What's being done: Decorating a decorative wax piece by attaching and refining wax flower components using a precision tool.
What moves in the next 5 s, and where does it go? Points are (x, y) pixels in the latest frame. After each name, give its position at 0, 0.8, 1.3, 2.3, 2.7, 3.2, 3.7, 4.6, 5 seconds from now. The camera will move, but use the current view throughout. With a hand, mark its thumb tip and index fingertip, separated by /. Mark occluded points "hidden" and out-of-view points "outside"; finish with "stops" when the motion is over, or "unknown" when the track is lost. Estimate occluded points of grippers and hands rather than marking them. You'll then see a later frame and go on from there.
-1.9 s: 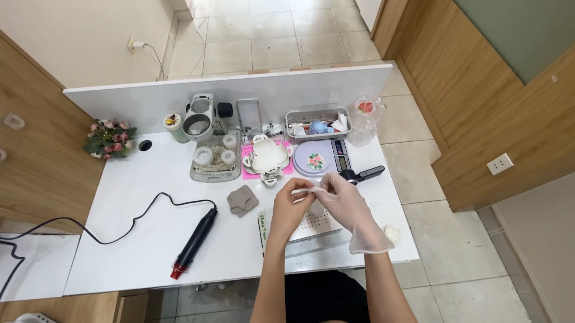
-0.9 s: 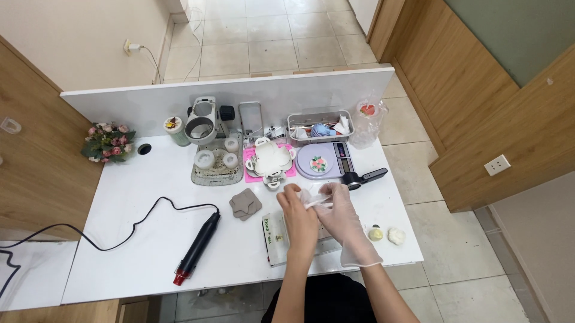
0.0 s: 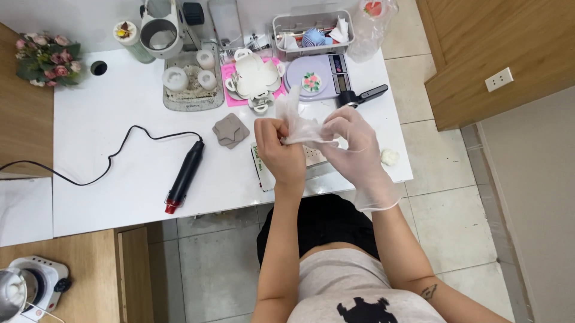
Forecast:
translucent disposable glove: (299, 121) (331, 116) (312, 122) (303, 85) (305, 95) (299, 95) (265, 84) (311, 134) (326, 128)
left hand: (291, 124)/(283, 134) (319, 127)/(294, 109) (302, 119)/(295, 99) (285, 106)/(294, 93) (291, 116)/(301, 92) (291, 122)/(293, 93) (279, 100)/(268, 86) (280, 136)/(305, 121) (332, 134)/(332, 121)
right hand: (316, 142)/(326, 135) (349, 124)/(355, 106) (330, 135)/(328, 130) (314, 136)/(321, 121) (315, 129)/(323, 106) (321, 123)/(321, 112) (293, 140)/(300, 139) (354, 96)/(360, 100) (353, 104)/(350, 103)

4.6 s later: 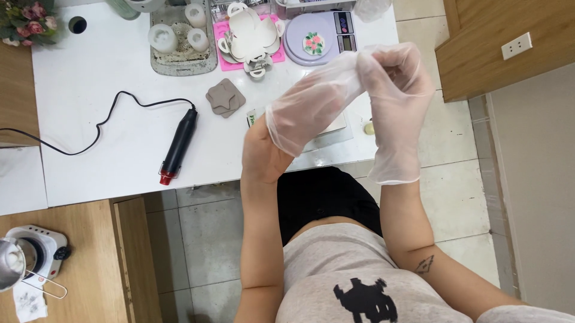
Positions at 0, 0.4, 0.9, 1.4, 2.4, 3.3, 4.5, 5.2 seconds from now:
translucent disposable glove: (312, 103) (328, 97) (318, 92) (311, 94) (331, 101) (313, 91) (281, 65) (249, 26)
left hand: (277, 106)/(305, 89) (335, 104)/(335, 89) (325, 102)/(326, 94) (306, 97)/(313, 89) (318, 102)/(326, 88) (295, 96)/(307, 75) (255, 76)/(286, 65) outside
right hand: (363, 59)/(369, 64) (360, 69)/(357, 68) (347, 81)/(355, 68) (365, 67)/(365, 64) (365, 69)/(371, 77) (343, 104)/(368, 86) (283, 109)/(293, 99) (265, 108)/(279, 112)

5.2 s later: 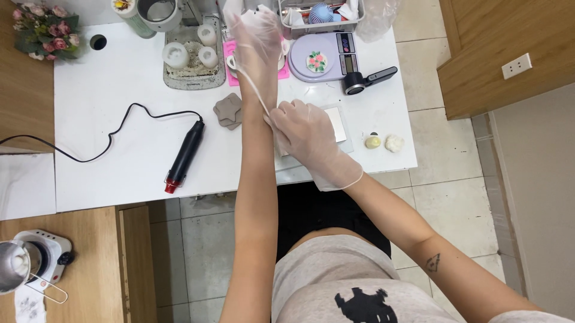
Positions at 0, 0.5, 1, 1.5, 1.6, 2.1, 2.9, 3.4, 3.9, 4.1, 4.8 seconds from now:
translucent disposable glove: (256, 43) (329, 80) (339, 127) (337, 130) (337, 130) (332, 143) (343, 150) (348, 149) (346, 147) (339, 146) (339, 138)
left hand: (233, 18)/(259, 5) (359, 72)/(370, 47) (363, 126)/(381, 105) (359, 135)/(372, 113) (375, 129)/(384, 119) (339, 117)/(375, 115) (372, 143)/(395, 121) (382, 134)/(390, 105) (389, 130)/(395, 114) (372, 116)/(378, 104) (396, 116)/(380, 111)
right hand: (269, 119)/(282, 122) (312, 134)/(325, 138) (419, 104)/(415, 104) (390, 103)/(401, 103) (393, 99)/(407, 104) (399, 102)/(409, 106) (409, 106)/(417, 115) (413, 109)/(419, 115) (398, 127)/(397, 125) (393, 109)/(395, 118) (378, 125)/(411, 106)

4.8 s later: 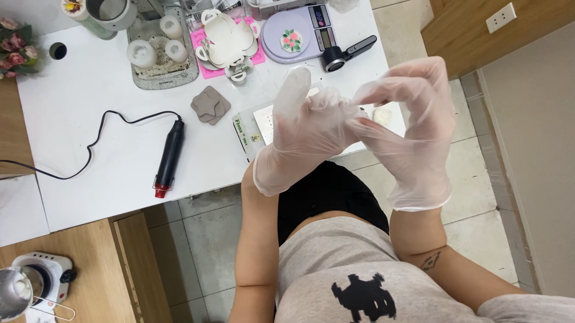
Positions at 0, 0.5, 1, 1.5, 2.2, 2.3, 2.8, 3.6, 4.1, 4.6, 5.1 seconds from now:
translucent disposable glove: (304, 135) (309, 128) (329, 106) (340, 83) (313, 94) (311, 95) (295, 85) (280, 83) (262, 62) (277, 49) (300, 109)
left hand: (362, 104)/(345, 100) (351, 102)/(341, 85) (290, 114)/(323, 88) (279, 114)/(330, 82) (300, 113)/(309, 86) (290, 111)/(302, 92) (285, 95)/(296, 71) (274, 80)/(284, 66) (251, 32)/(255, 27) (262, 22)/(274, 4) (348, 82)/(355, 74)
right hand: (338, 118)/(370, 93) (351, 100)/(370, 98) (394, 61)/(400, 62) (385, 48)/(413, 30) (294, 132)/(308, 130) (288, 135)/(305, 133) (292, 118)/(303, 116) (282, 121)/(290, 122) (270, 122)/(278, 121) (279, 114)/(290, 117) (351, 76)/(359, 49)

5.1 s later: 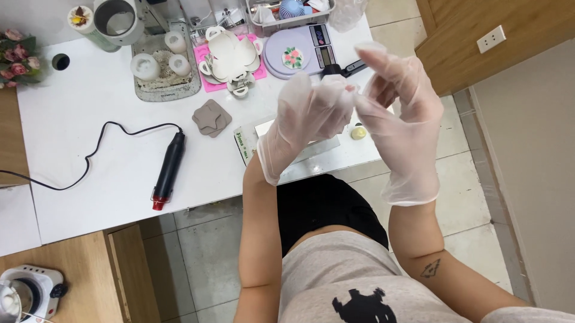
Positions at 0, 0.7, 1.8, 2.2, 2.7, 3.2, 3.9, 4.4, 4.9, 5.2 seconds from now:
translucent disposable glove: (304, 121) (322, 133) (332, 136) (324, 126) (317, 132) (320, 128) (302, 130) (304, 129) (281, 110) (266, 88)
left hand: (350, 95)/(358, 87) (358, 115)/(358, 96) (339, 89)/(376, 103) (320, 74)/(367, 91) (357, 110)/(365, 85) (333, 91)/(349, 70) (340, 96)/(345, 85) (302, 74)/(308, 59) (230, 80)/(289, 39) (226, 71)/(233, 27)
right hand: (357, 91)/(364, 65) (383, 74)/(391, 90) (397, 73)/(402, 81) (373, 96)/(379, 99) (386, 80)/(391, 98) (386, 78)/(393, 96) (352, 106)/(365, 107) (368, 90)/(381, 103) (364, 102)/(374, 94) (290, 169)/(298, 139)

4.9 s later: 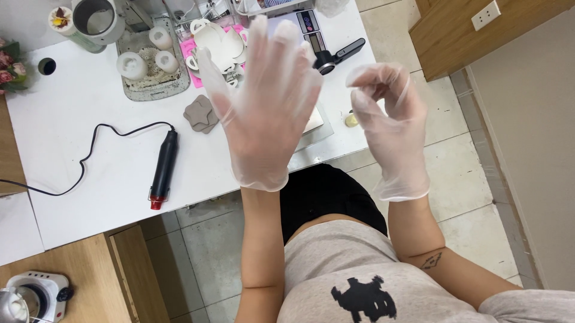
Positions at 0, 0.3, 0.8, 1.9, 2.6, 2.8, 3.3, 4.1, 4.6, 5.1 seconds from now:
translucent disposable glove: (263, 108) (250, 87) (240, 84) (284, 114) (281, 135) (281, 133) (274, 138) stops
left hand: (209, 81)/(267, 36) (208, 72)/(214, 27) (223, 60)/(241, 35) (312, 84)/(325, 51) (311, 115)/(319, 87) (305, 112)/(330, 85) (247, 111)/(302, 94) (208, 132)/(282, 78) (207, 133)/(287, 83) (216, 109)/(299, 80)
right hand: (348, 96)/(358, 87) (279, 167)/(285, 137) (269, 146)/(278, 149) (344, 32)/(337, 19) (357, 43)/(355, 47) (344, 91)/(343, 83) (365, 79)/(368, 80) (329, 114)/(328, 110) (341, 113)/(345, 109) (342, 113)/(346, 108)

